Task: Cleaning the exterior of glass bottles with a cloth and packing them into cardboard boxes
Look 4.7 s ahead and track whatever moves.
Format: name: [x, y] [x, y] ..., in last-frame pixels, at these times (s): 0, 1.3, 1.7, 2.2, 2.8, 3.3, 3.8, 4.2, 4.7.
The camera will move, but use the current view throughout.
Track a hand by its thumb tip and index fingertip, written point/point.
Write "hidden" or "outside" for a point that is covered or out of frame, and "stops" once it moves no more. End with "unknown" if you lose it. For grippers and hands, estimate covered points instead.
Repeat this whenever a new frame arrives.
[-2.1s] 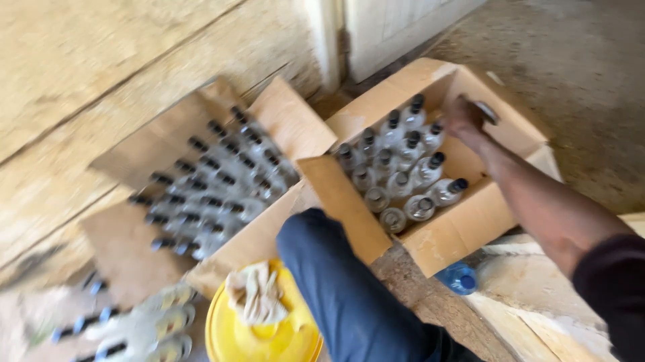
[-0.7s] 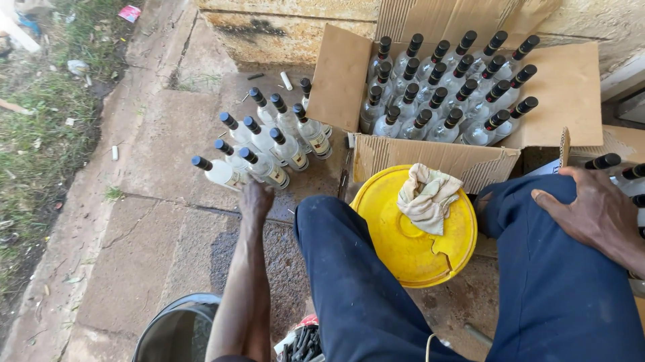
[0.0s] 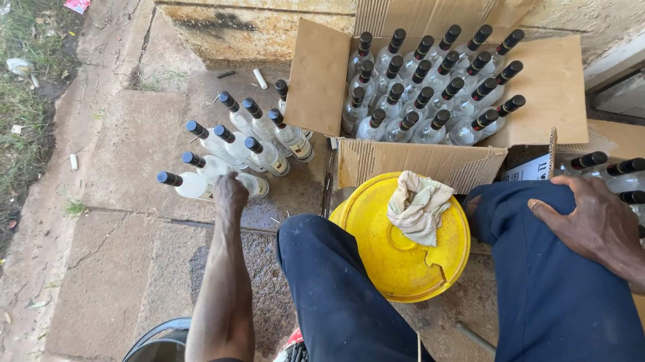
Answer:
cream wiping cloth: [418, 206] [418, 206] [418, 206] [406, 193] [388, 269] [404, 204] [400, 273] [417, 221] [394, 264]
clear glass bottle with black cap: [248, 184] [410, 245] [428, 272] [381, 290] [408, 273] [391, 278] [407, 281] stops
left hand: [238, 188]/[237, 177] [388, 236]/[382, 213] [408, 269]/[399, 250] [366, 303]/[350, 282] [397, 301]/[378, 266] [390, 307]/[365, 264] [400, 314]/[355, 258] [398, 313]/[354, 261] [396, 308]/[367, 269]
right hand: [532, 207]/[557, 180] [523, 202]/[544, 178] [487, 205]/[486, 184] [413, 216]/[399, 188] [390, 332]/[384, 272] [414, 201]/[413, 190] [385, 307]/[370, 284] [421, 202]/[419, 200] [393, 304]/[388, 279]

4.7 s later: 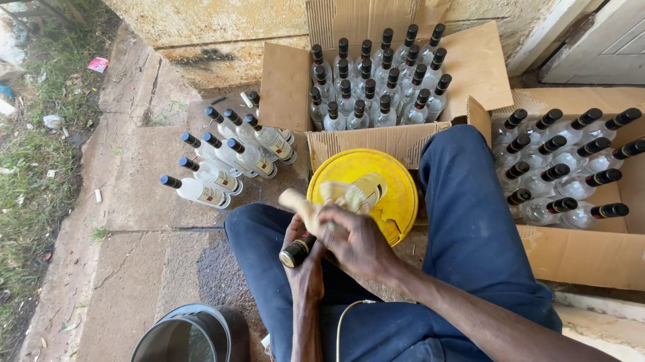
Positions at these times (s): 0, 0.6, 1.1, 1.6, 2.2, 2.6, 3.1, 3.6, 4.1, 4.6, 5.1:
cream wiping cloth: [324, 203] [366, 176] [303, 215] [346, 197] [305, 200] [314, 216] [305, 230] [314, 234] [313, 221] [322, 225] [366, 208]
clear glass bottle with black cap: [338, 216] [331, 215] [337, 209] [322, 217] [326, 219] [333, 213] [335, 212] [341, 208] [344, 216] [344, 218] [331, 222]
left hand: [325, 233]/[306, 211] [324, 224]/[303, 224] [326, 237]/[307, 219] [321, 227]/[300, 222] [314, 229]/[284, 209] [268, 229]/[270, 210] [287, 217]/[272, 216] [311, 225]/[274, 204] [267, 232]/[267, 222] [279, 227]/[266, 215] [284, 227]/[281, 214]
right hand: [322, 229]/[320, 215] [359, 175]/[364, 172] [314, 219]/[311, 198] [344, 178]/[340, 170] [305, 194]/[300, 188] [324, 256]/[307, 230] [284, 207]/[286, 212] [299, 210]/[297, 211] [307, 244]/[300, 229] [323, 193]/[320, 200] [360, 183]/[368, 179]

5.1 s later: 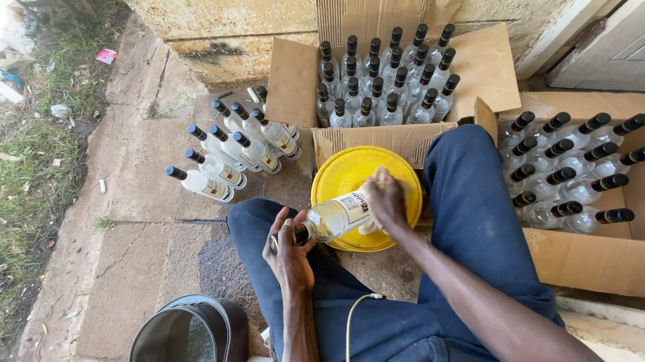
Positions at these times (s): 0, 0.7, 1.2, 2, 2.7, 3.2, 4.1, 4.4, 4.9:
cream wiping cloth: [371, 204] [356, 182] [317, 231] [347, 231] [370, 215] [362, 217] [352, 161] [360, 152] [379, 147]
clear glass bottle with black cap: [336, 216] [333, 213] [343, 210] [348, 211] [355, 216] [365, 205] [362, 180] [366, 175] [384, 169]
left hand: [289, 219]/[286, 207] [314, 238]/[286, 210] [323, 250]/[291, 206] [340, 258]/[323, 214] [354, 251]/[340, 204] [357, 244]/[335, 193] [383, 187]/[367, 162] [386, 184]/[370, 168] [392, 186]/[359, 141]
right hand: [365, 180]/[372, 176] [345, 175]/[351, 169] [310, 223]/[308, 214] [304, 211]/[316, 224] [335, 168]/[336, 171] [330, 204]/[314, 196] [378, 151]/[357, 167] [382, 115]/[377, 159] [371, 168]/[381, 153]

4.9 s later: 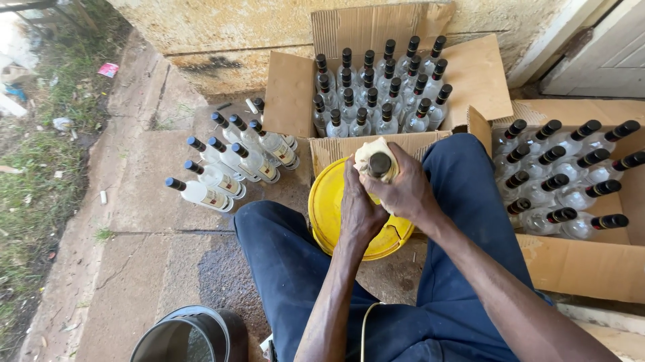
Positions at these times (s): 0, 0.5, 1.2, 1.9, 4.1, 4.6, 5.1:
cream wiping cloth: [371, 159] [344, 171] [384, 175] [368, 167] [374, 189] stops
clear glass bottle with black cap: [377, 179] [358, 189] [377, 182] [371, 194] hidden outside outside
left hand: [385, 195]/[352, 152] [381, 204]/[341, 173] [393, 206]/[359, 182] [397, 208]/[359, 182] [364, 218]/[348, 203] unknown
right hand: [363, 179]/[373, 164] [351, 195]/[347, 170] [354, 180]/[389, 155] [373, 135]/[367, 159] unknown

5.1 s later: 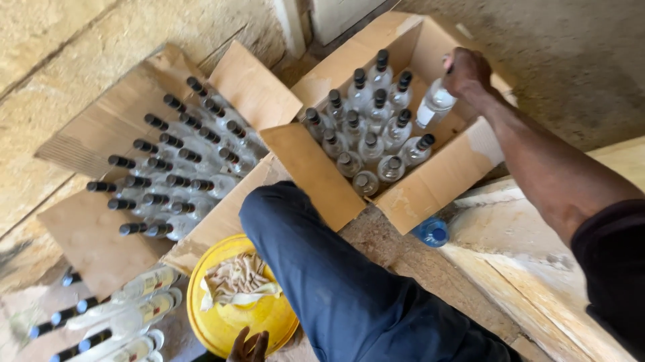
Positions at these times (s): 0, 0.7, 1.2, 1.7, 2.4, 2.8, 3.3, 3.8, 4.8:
clear glass bottle with black cap: [439, 99] [417, 107] [400, 113] [400, 113] [400, 113] [400, 113] hidden hidden hidden
clear glass bottle with black cap: [141, 316] [141, 316] [141, 316] [141, 316] [141, 316] [141, 316] [147, 309] [149, 309] [162, 329]
left hand: [266, 334]/[250, 329] [277, 334]/[261, 330] [279, 318]/[264, 314] [268, 315]/[253, 308] [143, 331]/[139, 332] [103, 350]/[72, 339] [109, 343]/[93, 329] [116, 340]/[101, 335] [121, 361]/[118, 361]
right hand: [450, 75]/[444, 70] [425, 103]/[422, 91] [404, 102]/[406, 84] [288, 123]/[282, 106] [262, 212]/[258, 189] [262, 210]/[260, 193] [266, 212]/[265, 195] [268, 210]/[268, 196] [258, 215]/[260, 201]

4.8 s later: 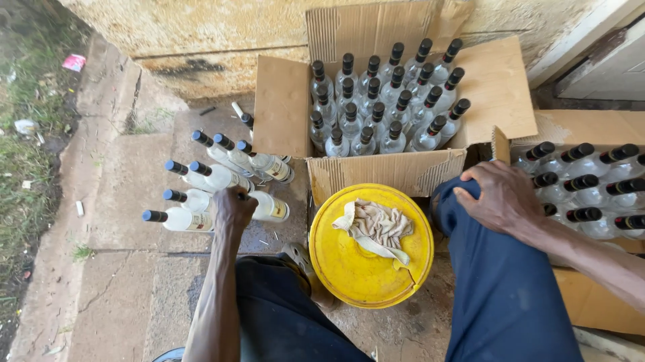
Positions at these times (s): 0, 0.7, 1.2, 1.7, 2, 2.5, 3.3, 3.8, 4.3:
cream wiping cloth: [375, 228] [371, 229] [442, 245] [382, 285] [355, 272] [357, 265] [409, 240] [383, 227] [411, 276]
clear glass bottle with black cap: [262, 206] [331, 267] [356, 243] [344, 241] [346, 242] [347, 237] [358, 234] [364, 242] [373, 238]
left hand: [247, 206]/[246, 204] [325, 300]/[320, 266] [385, 268]/[377, 236] [381, 269]/[334, 230] [361, 268]/[317, 232] [353, 251]/[319, 221] [387, 274]/[346, 232] [395, 274]/[352, 241] [404, 278]/[360, 241]
right hand: [456, 190]/[464, 180] [387, 223]/[391, 221] [453, 232]/[451, 221] [359, 344]/[358, 271] [329, 287]/[330, 240] [332, 261]/[365, 224] [389, 247]/[401, 201] [347, 263]/[353, 262] [398, 277]/[377, 258]

